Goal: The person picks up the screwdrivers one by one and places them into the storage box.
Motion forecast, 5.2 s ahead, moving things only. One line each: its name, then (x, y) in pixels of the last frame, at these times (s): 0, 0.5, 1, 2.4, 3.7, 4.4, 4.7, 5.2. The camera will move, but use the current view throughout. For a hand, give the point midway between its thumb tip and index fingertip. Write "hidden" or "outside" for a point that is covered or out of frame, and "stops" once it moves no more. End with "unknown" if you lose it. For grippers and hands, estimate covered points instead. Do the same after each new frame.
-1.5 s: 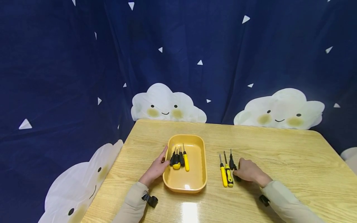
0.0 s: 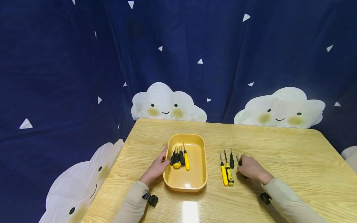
small black screwdriver: (240, 164) (241, 170) (238, 169) (213, 154) (190, 146) (187, 146) (186, 148) (187, 151)
right hand: (242, 166) (238, 163) (235, 161) (212, 147) (189, 140) (187, 141) (186, 142) (187, 147)

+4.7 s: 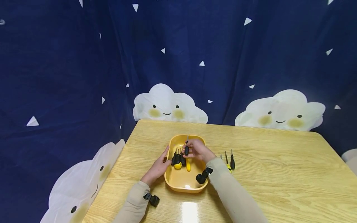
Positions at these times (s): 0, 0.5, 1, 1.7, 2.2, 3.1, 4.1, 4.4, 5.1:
small black screwdriver: (187, 149) (188, 152) (188, 156) (187, 157) stops
right hand: (187, 143) (188, 148) (188, 152) (187, 152) (187, 152) (186, 147) (199, 141) (205, 141) (217, 143)

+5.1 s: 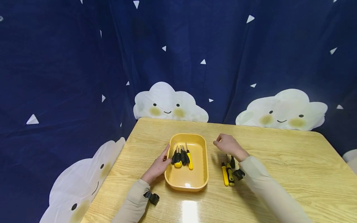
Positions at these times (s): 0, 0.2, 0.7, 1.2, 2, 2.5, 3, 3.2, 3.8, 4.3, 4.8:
right hand: (217, 143) (219, 143) (226, 148) (233, 152) (234, 157) (234, 158) (235, 157) (235, 157) (234, 154) (231, 152) (228, 150)

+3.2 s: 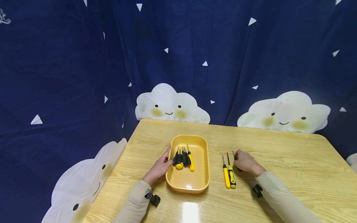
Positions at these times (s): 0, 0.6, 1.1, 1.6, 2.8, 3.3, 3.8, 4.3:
small black screwdriver: (237, 160) (236, 163) (234, 162) (230, 160) (213, 153) (204, 148) (196, 147) (190, 148)
right hand: (237, 159) (235, 156) (233, 154) (229, 152) (212, 146) (203, 142) (195, 140) (190, 141)

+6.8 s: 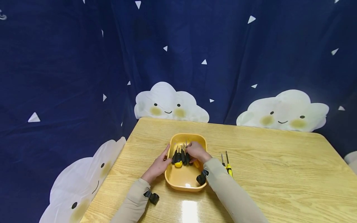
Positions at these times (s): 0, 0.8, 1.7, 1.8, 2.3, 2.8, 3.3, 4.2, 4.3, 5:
right hand: (188, 150) (187, 150) (187, 144) (188, 143) (196, 144) (203, 144) (211, 145) (221, 148) (222, 148) (227, 156)

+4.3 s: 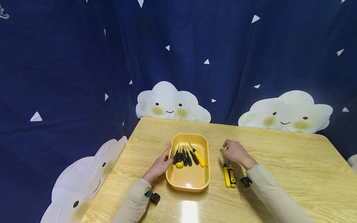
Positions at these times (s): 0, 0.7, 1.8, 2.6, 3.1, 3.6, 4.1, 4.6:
large yellow and black screwdriver: (231, 173) (231, 173) (232, 173) (236, 173) (236, 171) (235, 169) (233, 167) (229, 162)
right hand: (224, 149) (229, 157) (232, 167) (234, 168) (234, 166) (232, 163) (230, 159) (227, 155)

